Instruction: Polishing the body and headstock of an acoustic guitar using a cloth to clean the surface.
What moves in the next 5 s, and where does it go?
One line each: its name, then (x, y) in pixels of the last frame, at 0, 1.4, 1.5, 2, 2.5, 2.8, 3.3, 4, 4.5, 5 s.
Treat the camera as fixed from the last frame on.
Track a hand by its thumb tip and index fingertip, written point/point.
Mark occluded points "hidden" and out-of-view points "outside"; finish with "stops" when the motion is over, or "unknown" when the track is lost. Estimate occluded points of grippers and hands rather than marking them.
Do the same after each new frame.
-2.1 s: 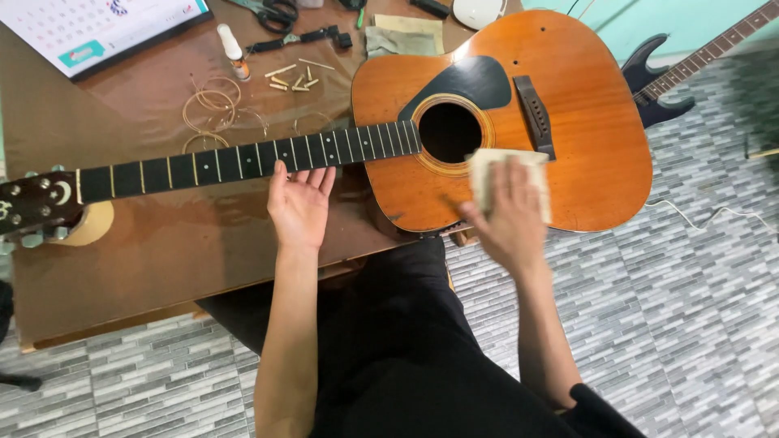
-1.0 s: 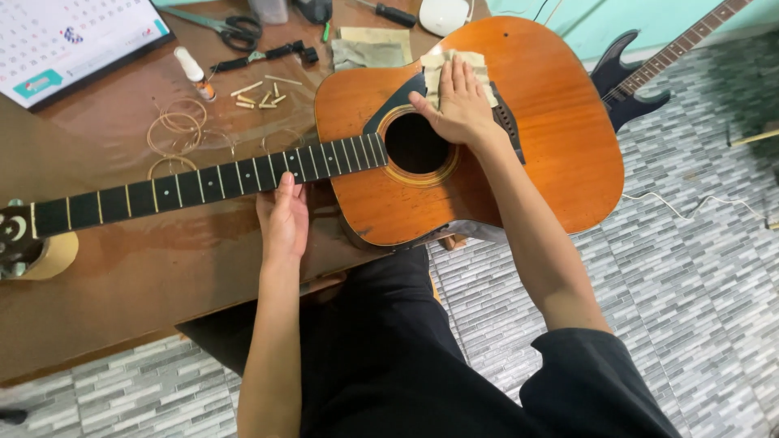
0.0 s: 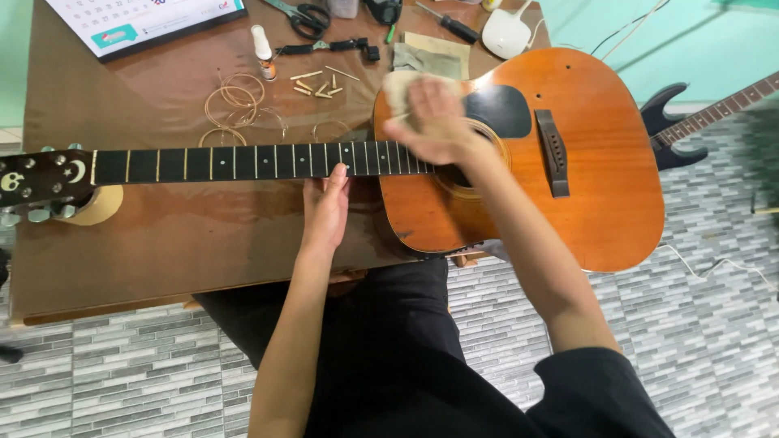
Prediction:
beige polishing cloth: (417, 100) (440, 109) (439, 111) (387, 126) (421, 111) (533, 74) (513, 92) (527, 179) (570, 89) (497, 90)
left hand: (341, 167)/(330, 153) (346, 173)/(333, 159) (345, 171)/(339, 166) (343, 170)/(335, 174) (342, 170)/(334, 173) (344, 170)/(333, 161) (343, 171)/(329, 151) (335, 181)/(322, 165) (342, 170)/(328, 159) (343, 169)/(329, 153)
right hand: (389, 119)/(410, 89) (439, 116)/(443, 88) (450, 103)/(458, 67) (371, 116)/(369, 77) (416, 105)/(423, 71) (522, 72)/(554, 60) (499, 83)/(530, 54) (483, 193)/(510, 155) (538, 78)/(545, 84) (466, 98)/(462, 73)

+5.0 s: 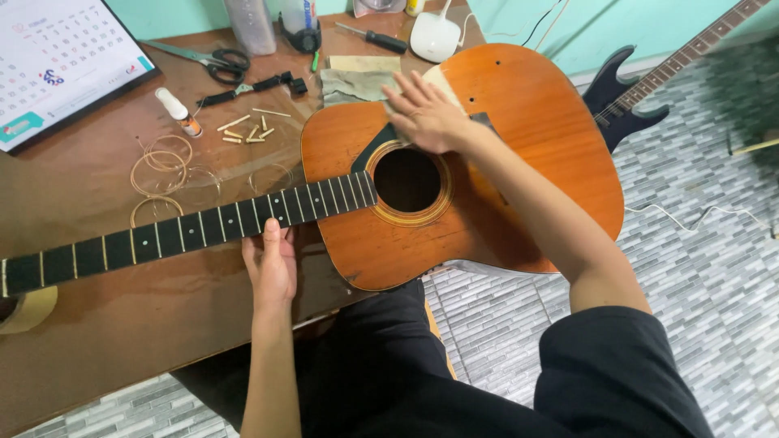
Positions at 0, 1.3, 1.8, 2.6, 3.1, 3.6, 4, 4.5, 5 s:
beige polishing cloth: (426, 97) (583, 163) (559, 148) (561, 186) (558, 213) (554, 204) (558, 184) (556, 187) (474, 67)
left hand: (270, 219)/(258, 200) (270, 224)/(253, 212) (276, 223)/(259, 209) stops
right hand: (398, 111)/(390, 85) (547, 168)/(552, 140) (547, 149)/(553, 122) (562, 179)/(567, 165) (560, 174)/(566, 163) (562, 164)/(575, 134) (552, 185)/(557, 163) (548, 182)/(555, 163) (472, 69)/(489, 44)

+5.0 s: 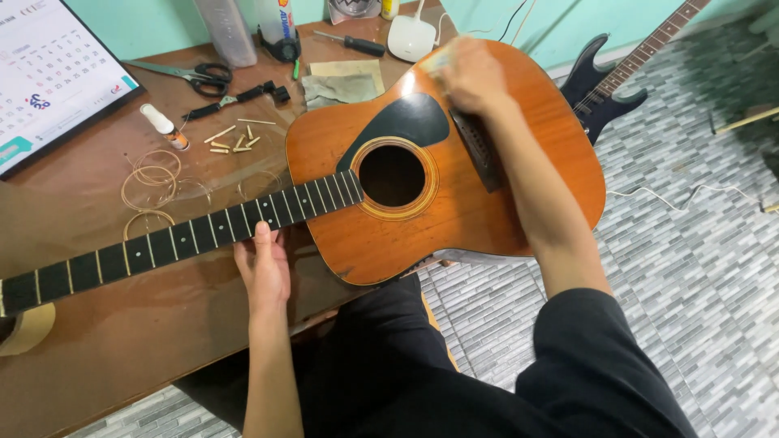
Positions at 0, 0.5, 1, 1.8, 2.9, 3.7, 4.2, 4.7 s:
beige polishing cloth: (446, 67) (402, 87) (399, 86) (554, 148) (516, 207) (445, 41) (303, 137) (312, 115)
left hand: (260, 226)/(248, 223) (260, 227)/(245, 222) (260, 231)/(239, 239) (257, 232)/(236, 241) (259, 239)/(242, 231) (261, 220)/(240, 215) (269, 231)/(256, 218) (263, 225)/(247, 212)
right hand: (443, 69)/(459, 44) (390, 91)/(416, 57) (372, 98)/(392, 80) (541, 164)/(557, 132) (501, 217)/(530, 178) (432, 38)/(452, 40) (263, 128)/(279, 130) (306, 107)/(325, 114)

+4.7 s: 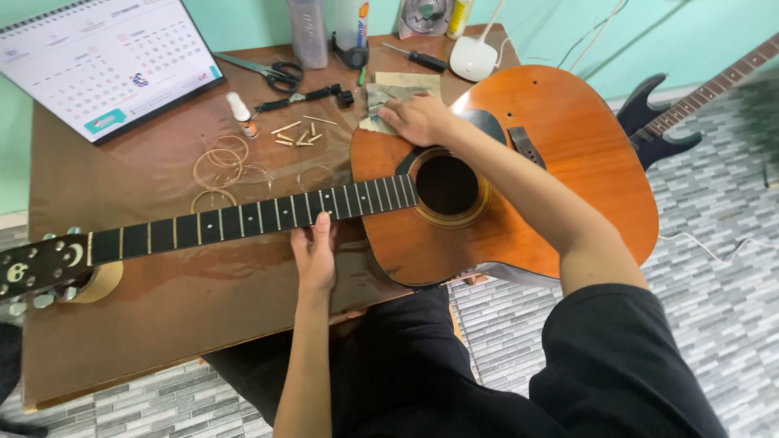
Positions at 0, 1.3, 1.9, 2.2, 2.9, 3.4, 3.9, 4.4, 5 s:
beige polishing cloth: (383, 119) (399, 254) (395, 251) (473, 258) (414, 270) (548, 164) (531, 73) (643, 198) (463, 251)
left hand: (326, 215)/(312, 202) (324, 215)/(306, 205) (323, 211)/(301, 205) (325, 213)/(303, 209) (320, 218)/(302, 210) (317, 225)/(302, 215) (326, 220)/(301, 223) (320, 219)/(304, 212) (324, 216)/(299, 210)
right hand: (379, 112)/(392, 120) (400, 268)/(429, 225) (366, 267)/(374, 231) (465, 279)/(475, 241) (406, 288)/(418, 245) (524, 169)/(554, 141) (517, 66)/(521, 63) (641, 187)/(646, 186) (436, 274)/(454, 237)

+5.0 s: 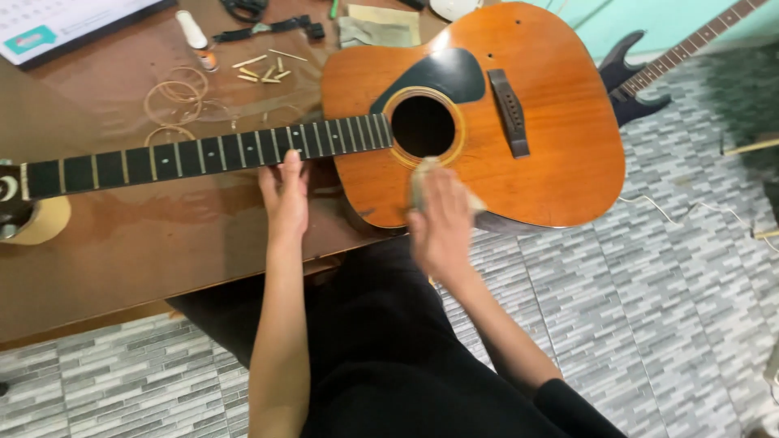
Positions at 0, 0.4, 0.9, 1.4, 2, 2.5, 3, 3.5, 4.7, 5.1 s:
beige polishing cloth: (438, 189) (363, 185) (578, 193) (523, 16) (324, 81) (447, 39) (400, 53) (338, 72) (583, 135) (553, 112)
left hand: (295, 154)/(268, 148) (298, 164)/(272, 158) (295, 160)/(275, 149) (304, 158)/(284, 149) (304, 152)/(288, 139) (302, 149)/(285, 134) (298, 150)/(295, 153) (297, 152)/(284, 140) (290, 166)/(277, 152) (297, 166)/(280, 154)
right hand: (411, 212)/(429, 174) (326, 199)/(332, 165) (576, 190)/(605, 178) (523, 9)/(534, 18) (320, 66)/(331, 62) (427, 30)/(436, 37) (407, 37)/(422, 39) (338, 83)/(327, 50) (592, 130)/(610, 106) (545, 105)/(557, 88)

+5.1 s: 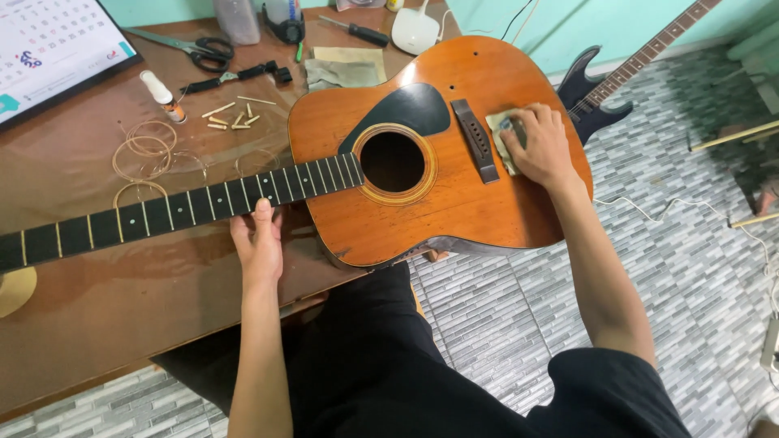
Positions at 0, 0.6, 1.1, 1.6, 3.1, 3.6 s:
beige polishing cloth: (511, 139) (401, 88) (410, 82) (379, 101) (367, 89) (522, 70)
right hand: (502, 133)/(512, 116) (395, 84)/(400, 70) (380, 87)/(400, 59) (377, 122)/(380, 112) (356, 82)/(360, 77) (528, 68)/(532, 64)

